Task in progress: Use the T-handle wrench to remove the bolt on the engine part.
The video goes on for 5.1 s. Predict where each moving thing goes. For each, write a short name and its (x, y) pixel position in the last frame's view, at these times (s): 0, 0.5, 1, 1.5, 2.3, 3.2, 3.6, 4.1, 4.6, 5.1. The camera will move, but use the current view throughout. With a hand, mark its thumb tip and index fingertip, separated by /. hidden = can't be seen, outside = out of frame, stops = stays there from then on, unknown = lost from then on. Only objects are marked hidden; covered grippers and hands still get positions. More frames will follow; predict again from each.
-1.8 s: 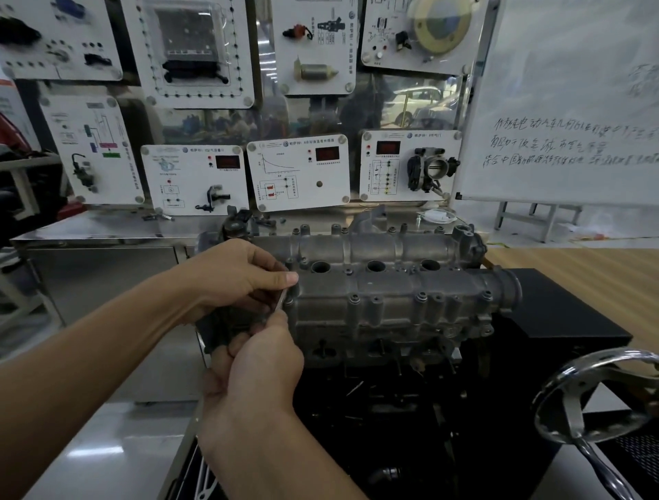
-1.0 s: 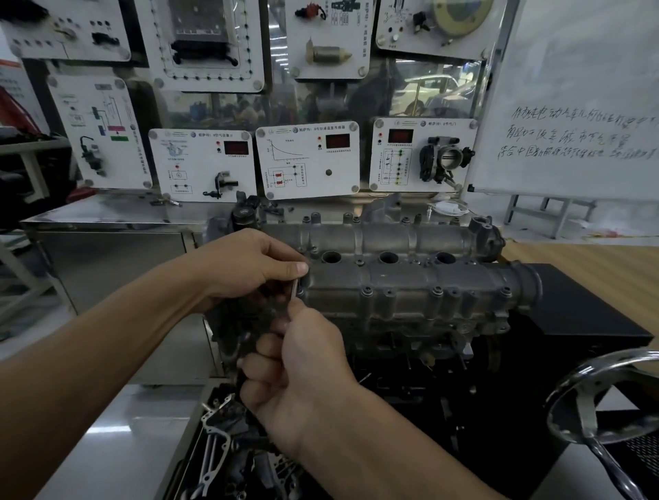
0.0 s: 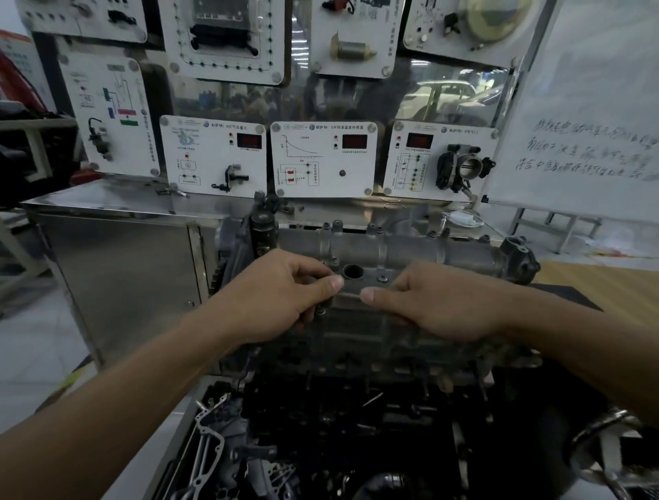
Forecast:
silver L-shaped hex wrench: (353, 296) (326, 254) (293, 248) (319, 247) (314, 204) (354, 219) (338, 226) (340, 230) (355, 223) (338, 215)
left hand: (340, 275)/(343, 291) (330, 264)/(329, 283) (318, 270)/(301, 252) (323, 269)/(314, 255) (312, 222)/(311, 213) (328, 209)/(341, 207) (328, 212)/(340, 211) (323, 215)/(336, 212) (324, 217)/(337, 212) (327, 214)/(330, 215)
right hand: (355, 290)/(413, 321) (326, 244)/(319, 241) (293, 241)/(281, 248) (327, 225)/(307, 231) (308, 184)/(306, 192) (359, 219)/(369, 242) (336, 230)/(359, 249) (338, 231)/(336, 239) (366, 227)/(366, 235) (352, 235)/(342, 217)

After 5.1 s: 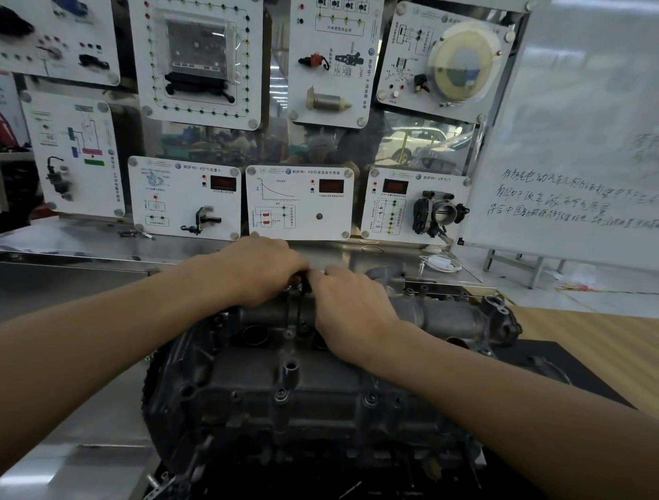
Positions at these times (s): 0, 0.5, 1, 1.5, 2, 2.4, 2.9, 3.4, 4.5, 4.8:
silver L-shaped hex wrench: (308, 276) (314, 275) (295, 245) (314, 224) (377, 288) (366, 296) (347, 292) (345, 282) (349, 291) (352, 293)
left hand: (297, 274)/(300, 274) (300, 275)/(291, 277) (305, 262)/(284, 280) (301, 247)/(299, 256) (353, 272)/(361, 275) (353, 269)/(366, 272) (351, 269)/(368, 273) (346, 266)/(367, 275) (363, 267)/(364, 278) (366, 266)/(366, 279)
right hand: (323, 301)/(312, 279) (315, 271)/(327, 272) (294, 242)/(295, 247) (326, 205)/(323, 199) (383, 293)/(385, 297) (367, 310)/(377, 316) (331, 314)/(338, 317) (301, 302)/(315, 310) (316, 326)/(334, 333) (326, 327)/(337, 335)

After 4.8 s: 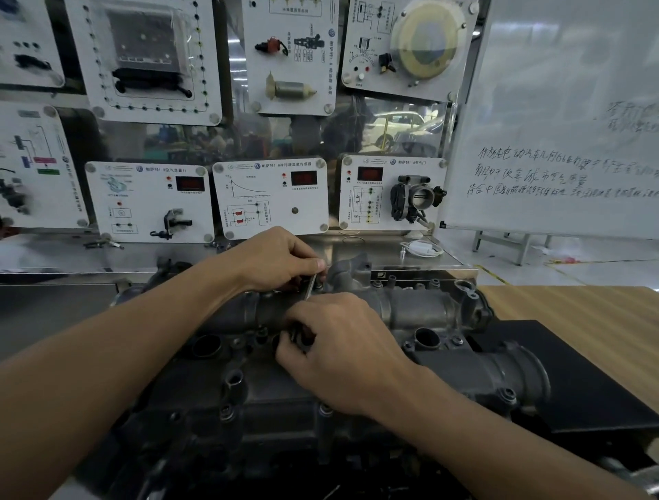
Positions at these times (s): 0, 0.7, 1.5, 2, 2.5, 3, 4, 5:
silver L-shaped hex wrench: (309, 292) (312, 298) (314, 304) (319, 307) (331, 313) (349, 301) (357, 262) (300, 285)
left hand: (327, 261)/(327, 275) (330, 265)/(329, 276) (312, 323)/(330, 290) (322, 323)/(330, 288) (344, 328)/(337, 290) (370, 312)/(328, 288) (324, 263)/(328, 267) (309, 268)/(328, 265)
right hand: (276, 332)/(291, 339) (293, 343)/(309, 362) (290, 357)/(297, 368) (302, 356)/(312, 374) (330, 355)/(340, 331) (382, 339)/(372, 319) (392, 257)/(401, 269) (262, 313)/(268, 323)

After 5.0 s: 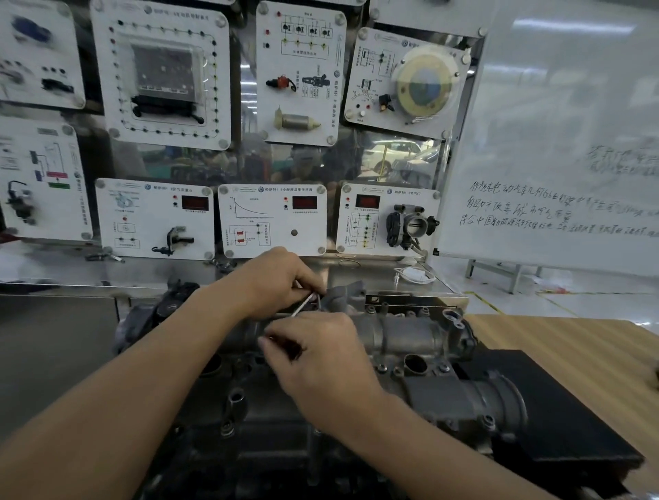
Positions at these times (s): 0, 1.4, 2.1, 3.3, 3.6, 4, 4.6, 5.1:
silver L-shaped hex wrench: (300, 308) (348, 316) (363, 296) (352, 297) (350, 293) (345, 290) (345, 302) (350, 305)
left hand: (308, 292)/(326, 290) (311, 298)/(326, 292) (317, 279)/(329, 276) (344, 295)/(335, 314) (340, 289)/(341, 304) (332, 282)/(334, 288) (340, 301)/(329, 314) (349, 309)/(336, 319)
right hand: (265, 334)/(269, 343) (376, 339)/(368, 342) (393, 315)/(385, 309) (371, 295)/(370, 296) (370, 290)/(372, 293) (369, 293)/(371, 296) (369, 296)/(368, 298) (369, 297)/(367, 301)

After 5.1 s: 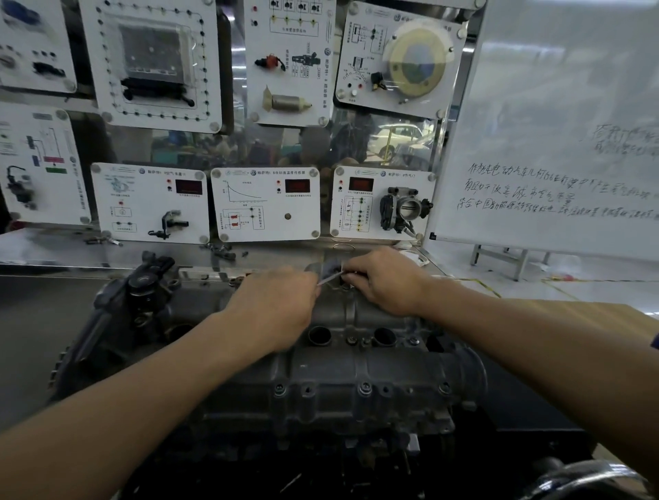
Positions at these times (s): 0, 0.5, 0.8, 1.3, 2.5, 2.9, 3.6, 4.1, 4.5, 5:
silver L-shaped hex wrench: (324, 280) (329, 284) (332, 283) (333, 287) (365, 299) (373, 301) (331, 242) (346, 267) (362, 211) (411, 262)
left hand: (321, 283)/(309, 293) (324, 291)/(310, 297) (328, 291)/(319, 300) (326, 296)/(315, 297) (410, 330)/(389, 332) (419, 348)/(384, 358) (321, 254)/(323, 243) (356, 279)/(336, 271) (357, 255)/(361, 253) (412, 257)/(407, 262)
right hand: (343, 272)/(344, 277) (343, 270)/(344, 276) (343, 271)/(339, 274) (344, 275)/(346, 283) (347, 281)/(351, 287) (341, 278)/(360, 285) (352, 258)/(357, 267) (352, 262)/(352, 262) (364, 203)/(368, 208) (404, 246)/(404, 251)

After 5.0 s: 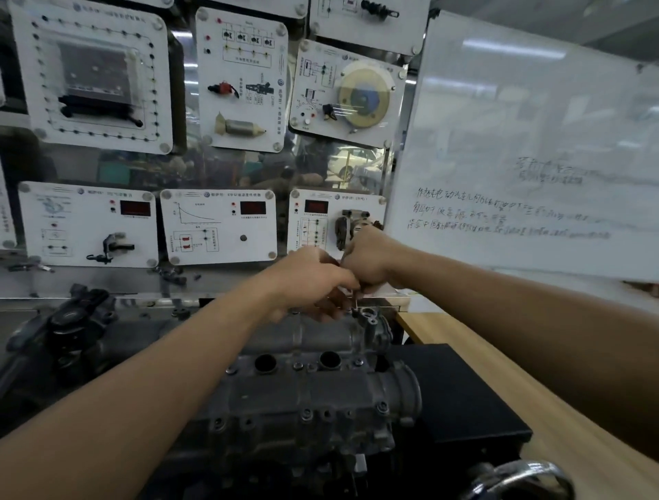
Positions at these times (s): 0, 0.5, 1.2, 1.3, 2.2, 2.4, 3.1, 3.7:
silver L-shaped hex wrench: (353, 287) (326, 288) (325, 292) (325, 294) (327, 308) (334, 306) (370, 321) (350, 287)
left hand: (352, 283)/(349, 287) (312, 286)/(312, 297) (307, 284)/(310, 291) (306, 287)/(310, 293) (325, 307)/(307, 320) (327, 301)/(311, 321) (437, 368)/(399, 353) (310, 278)/(304, 281)
right hand: (348, 271)/(347, 276) (351, 293)/(349, 299) (347, 295)/(344, 295) (347, 297)/(344, 298) (343, 302)/(344, 307) (348, 301)/(338, 307) (354, 310)/(347, 316) (354, 280)/(342, 288)

